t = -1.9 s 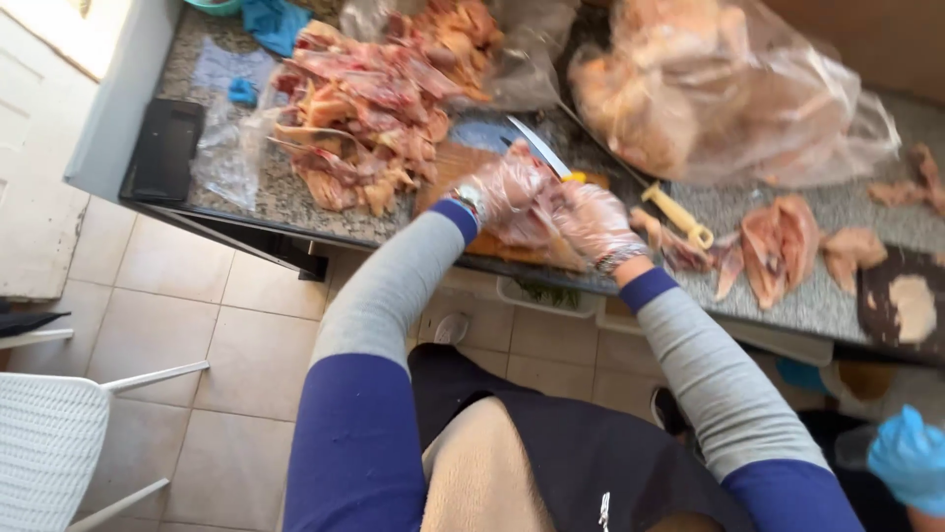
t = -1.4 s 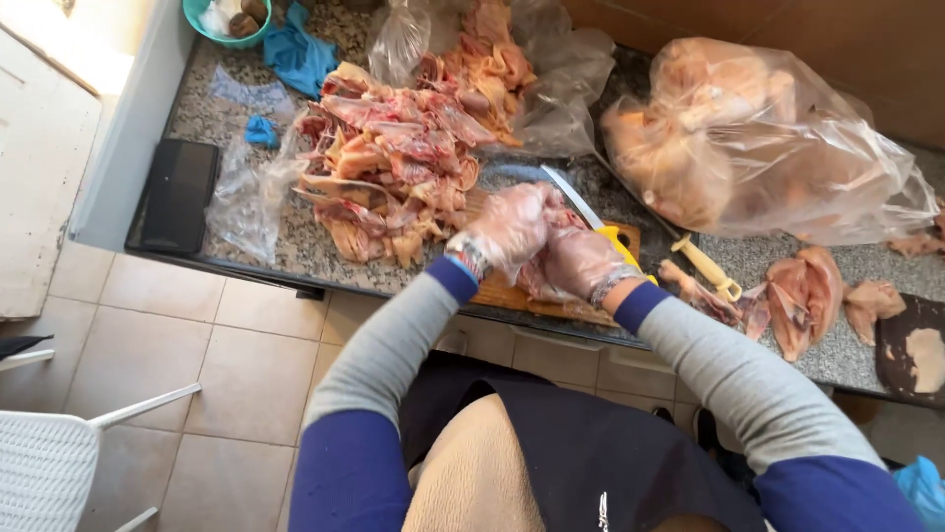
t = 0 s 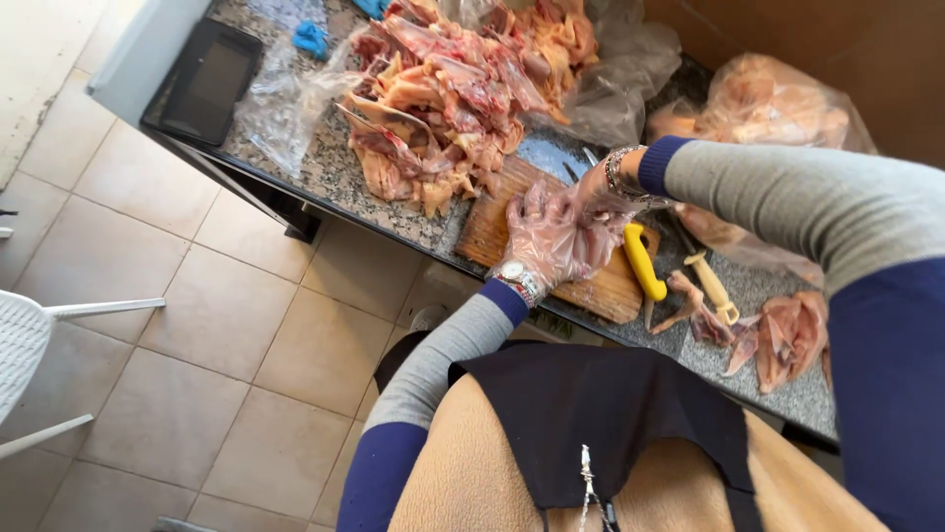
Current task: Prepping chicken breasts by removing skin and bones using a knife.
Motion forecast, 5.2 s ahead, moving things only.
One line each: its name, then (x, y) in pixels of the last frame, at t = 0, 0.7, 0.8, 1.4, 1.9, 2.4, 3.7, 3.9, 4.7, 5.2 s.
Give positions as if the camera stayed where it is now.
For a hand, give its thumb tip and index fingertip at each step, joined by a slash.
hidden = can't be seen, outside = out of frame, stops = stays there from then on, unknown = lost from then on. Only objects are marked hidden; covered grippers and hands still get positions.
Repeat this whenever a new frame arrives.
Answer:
bone-in chicken breast: (588, 229) (589, 224) (586, 226) (589, 229) (579, 234) (570, 232) (557, 248) (557, 245) (555, 255) (555, 244)
left hand: (596, 247)/(577, 195) (594, 232)/(588, 176) (596, 243)/(586, 179) (595, 240)/(576, 197) (598, 259)/(574, 188) (568, 246)/(584, 218) (600, 246)/(597, 238) (572, 221)/(571, 229) (582, 248)/(578, 247) (584, 223)/(585, 222)
right hand: (588, 225)/(569, 225) (587, 234)/(591, 238) (585, 241)/(589, 239) (577, 221)/(585, 227) (590, 242)/(597, 242) (571, 251)/(582, 245) (566, 263)/(575, 265) (565, 265)/(573, 262) (566, 263)/(568, 260) (574, 258)/(579, 245)

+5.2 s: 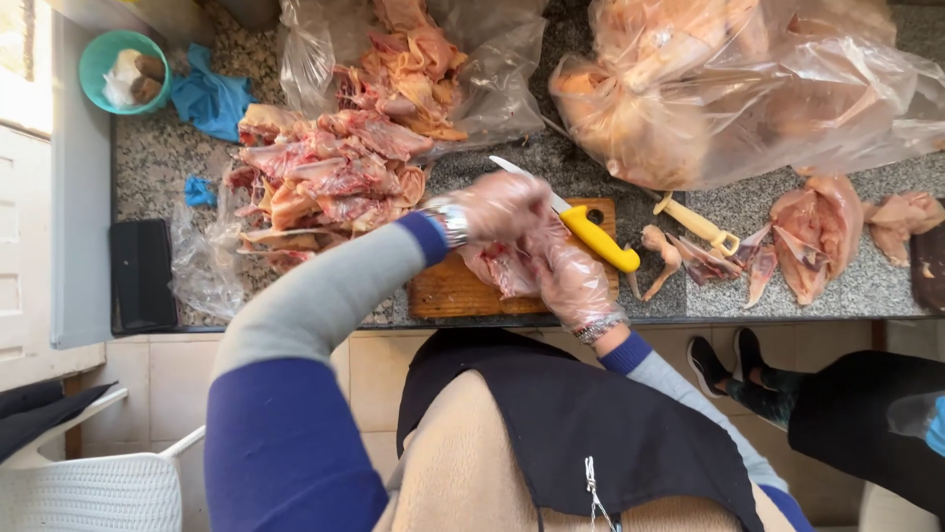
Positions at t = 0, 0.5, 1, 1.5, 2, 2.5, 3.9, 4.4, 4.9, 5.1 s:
yellow-handled knife: (567, 211) (567, 211) (567, 211) (567, 211) (567, 211) (567, 211) (567, 211) (561, 203) (670, 231) (676, 242)
bone-in chicken breast: (514, 257) (516, 227) (525, 228) (527, 225) (525, 223) (519, 242) (524, 241) (517, 242) (552, 235) (529, 237)
small tapered breastbone piece: hidden hidden hidden hidden hidden (621, 254) (654, 272) (637, 270) (621, 267) (621, 267)
left hand: (535, 223)/(536, 220) (511, 241)/(509, 227) (516, 230)/(511, 204) (517, 230)/(517, 206) (525, 224)/(520, 205) (532, 237)/(522, 217) (471, 233)/(454, 227) (521, 258)/(483, 230) (546, 245)/(563, 233) (518, 250)/(549, 220)
right hand: (536, 265)/(538, 248) (520, 242)/(522, 229) (534, 238)/(547, 237) (536, 234)/(557, 234) (535, 240)/(545, 234) (646, 223)/(635, 218) (667, 242)/(676, 225) (573, 241)/(589, 227) (655, 269)/(673, 249) (664, 284)/(677, 263)

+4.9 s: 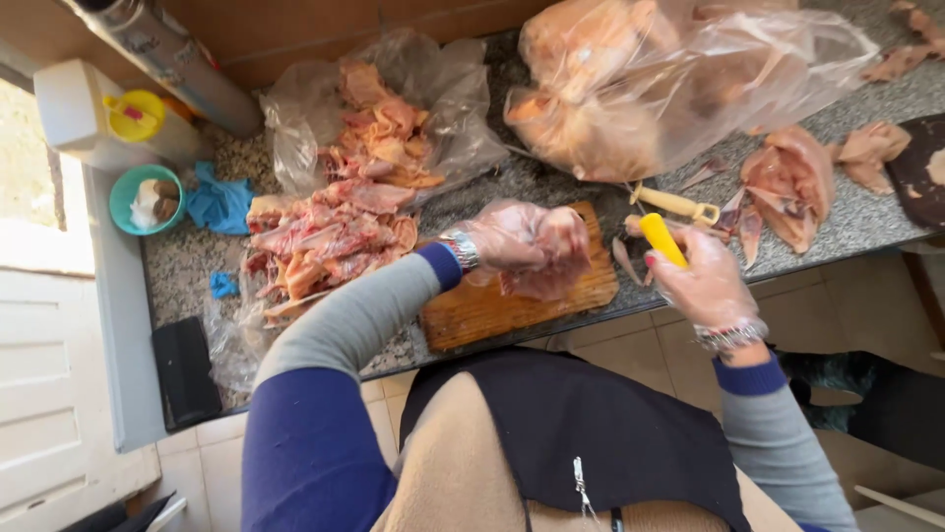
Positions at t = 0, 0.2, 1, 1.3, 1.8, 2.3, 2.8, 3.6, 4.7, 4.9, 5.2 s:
yellow-handled knife: (647, 219) (654, 226) (556, 295) (530, 281) (549, 304) (671, 355) (559, 306) (610, 287) (591, 326) (580, 334) (566, 341)
bone-in chicken breast: (549, 251) (529, 256) (514, 270) (510, 267) (518, 278) (485, 314) (476, 324) (505, 277) (512, 274) (513, 265) (500, 259)
boneless chicken fillet: hidden hidden hidden hidden hidden (528, 266) (522, 253) (554, 221) stops
left hand: (546, 260)/(558, 248) (523, 270)/(542, 238) (506, 289)/(488, 290) (498, 288)/(486, 291) (505, 283)/(487, 290) (463, 333)/(465, 307) (475, 325)/(465, 295) (506, 275)/(492, 258) (512, 273)/(500, 274) (520, 267)/(530, 266) (494, 265)/(478, 264)
right hand: (647, 255)/(658, 235) (659, 266)/(665, 246) (569, 317)/(586, 309) (549, 307)/(564, 300) (560, 319)/(571, 311) (687, 379)/(695, 355) (567, 327)/(584, 316) (614, 308)/(631, 308) (603, 346)/(614, 340) (587, 358)/(602, 347) (569, 367)/(586, 355)

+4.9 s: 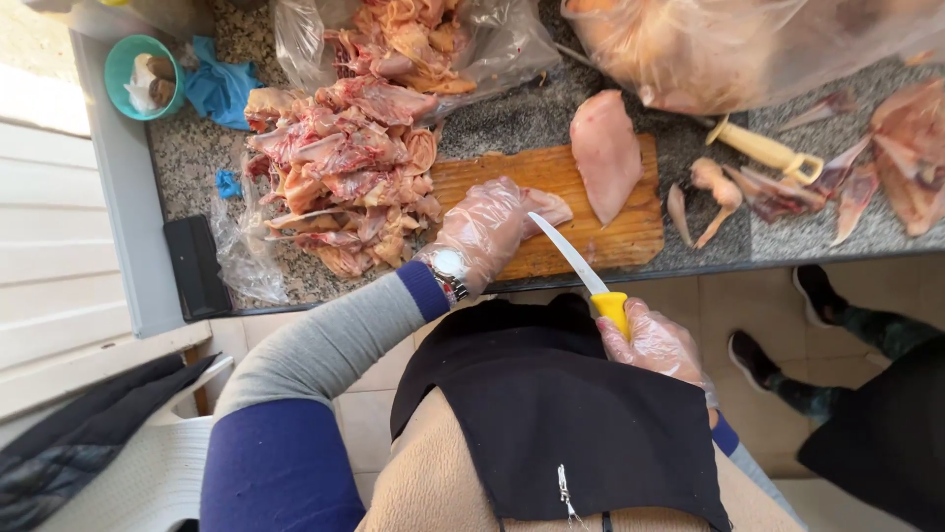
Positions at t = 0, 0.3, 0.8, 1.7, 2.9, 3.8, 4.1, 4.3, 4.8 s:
yellow-handled knife: (601, 294) (583, 301) (563, 301) (555, 288) (527, 198) (523, 183) (553, 181) (573, 150) (626, 162)
bone-in chicken breast: (534, 211) (523, 199) (507, 199) (492, 189) (503, 176) (501, 176) (505, 160) (529, 162) (512, 193)
left hand: (542, 216)/(556, 214) (515, 207)/(498, 201) (499, 203)/(528, 193) (489, 199)/(525, 180) (505, 202)/(528, 157) (507, 205)/(528, 156) (510, 186)/(505, 168) (533, 187)/(517, 158) (529, 185)/(508, 170)
right hand: (602, 324)/(623, 312) (579, 332)/(603, 318) (557, 331)/(581, 325) (547, 319)/(571, 313) (525, 229)/(551, 228) (523, 215)/(548, 214) (548, 211)/(572, 212) (571, 181)/(599, 189) (615, 205)/(647, 186)

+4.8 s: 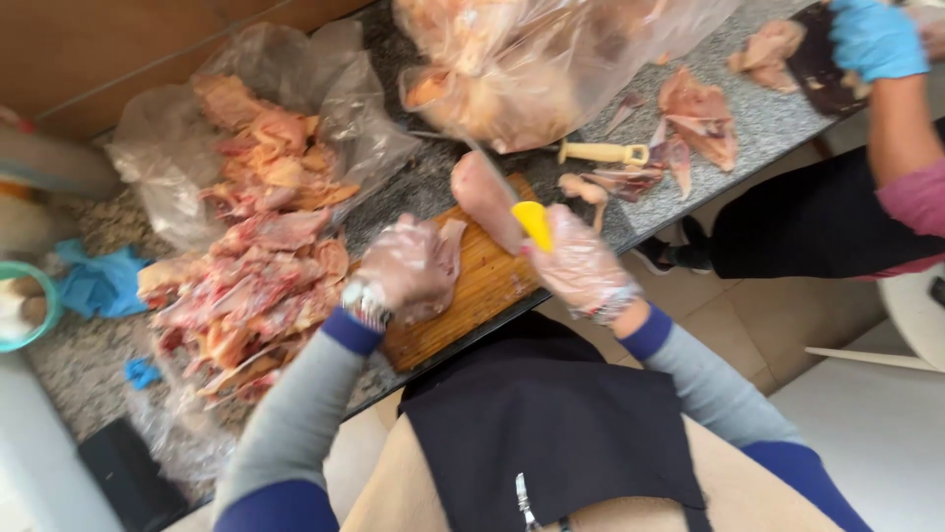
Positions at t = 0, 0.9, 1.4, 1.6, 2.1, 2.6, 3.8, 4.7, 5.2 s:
yellow-handled knife: (521, 208) (469, 299) (465, 314) (480, 320) (536, 350) (579, 296) (528, 302) (480, 292) (478, 296)
bone-in chicken breast: (440, 266) (418, 288) (418, 290) (420, 290) (419, 288) (437, 301) (465, 295) (451, 299) (457, 304)
left hand: (452, 254)/(428, 248) (412, 266)/(402, 258) (409, 264)/(401, 262) (404, 260)/(400, 260) (412, 278)/(398, 267) (449, 329)/(432, 309) (450, 334)/(441, 339) (430, 315)/(417, 326) (426, 309)/(423, 339)
right hand: (528, 245)/(545, 221) (489, 312)/(508, 315) (486, 324)/(502, 335) (497, 333)/(513, 341) (565, 354)/(573, 367) (608, 308)/(604, 318) (563, 312)/(520, 294) (503, 295)/(465, 288) (498, 295)/(459, 292)

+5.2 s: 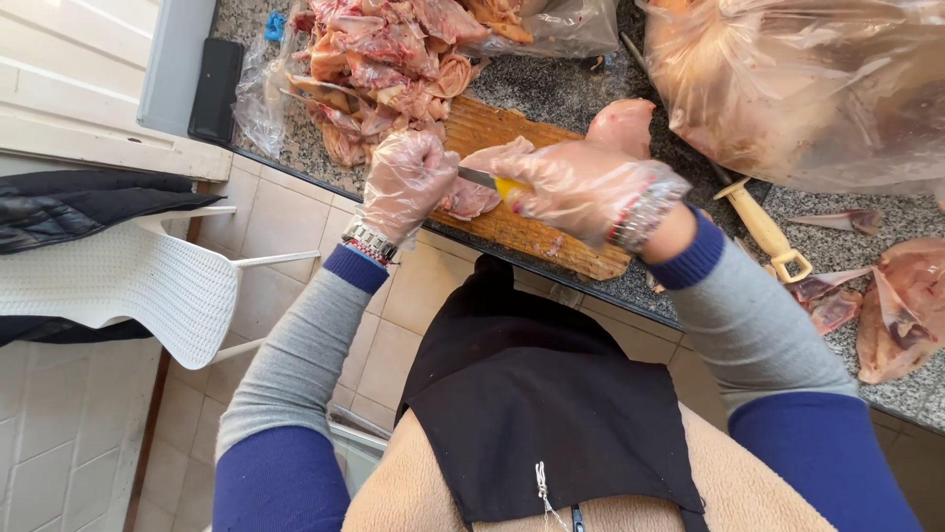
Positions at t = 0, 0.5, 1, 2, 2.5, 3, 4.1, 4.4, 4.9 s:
yellow-handled knife: (498, 183) (488, 203) (510, 233) (678, 234) (611, 207) (512, 247) (475, 266) (462, 234) (438, 227)
bone-in chicken breast: (481, 176) (483, 179) (488, 185) (477, 162) (483, 144) (489, 161) (472, 144) (468, 149) (454, 145)
left hand: (452, 153)/(426, 174) (455, 158)/(430, 174) (456, 150)/(438, 161) (486, 156)/(492, 133) (444, 146)/(438, 138) (457, 183)/(445, 173) (425, 172)/(418, 174) (428, 171)/(418, 159) (396, 159)/(407, 169)
right hand: (513, 199)/(488, 166) (503, 224)/(487, 185) (525, 258)/(511, 229) (690, 276)/(692, 220) (595, 252)/(622, 216) (507, 277)/(519, 235) (465, 305)/(470, 261) (460, 275)/(466, 230) (434, 267)/(441, 223)

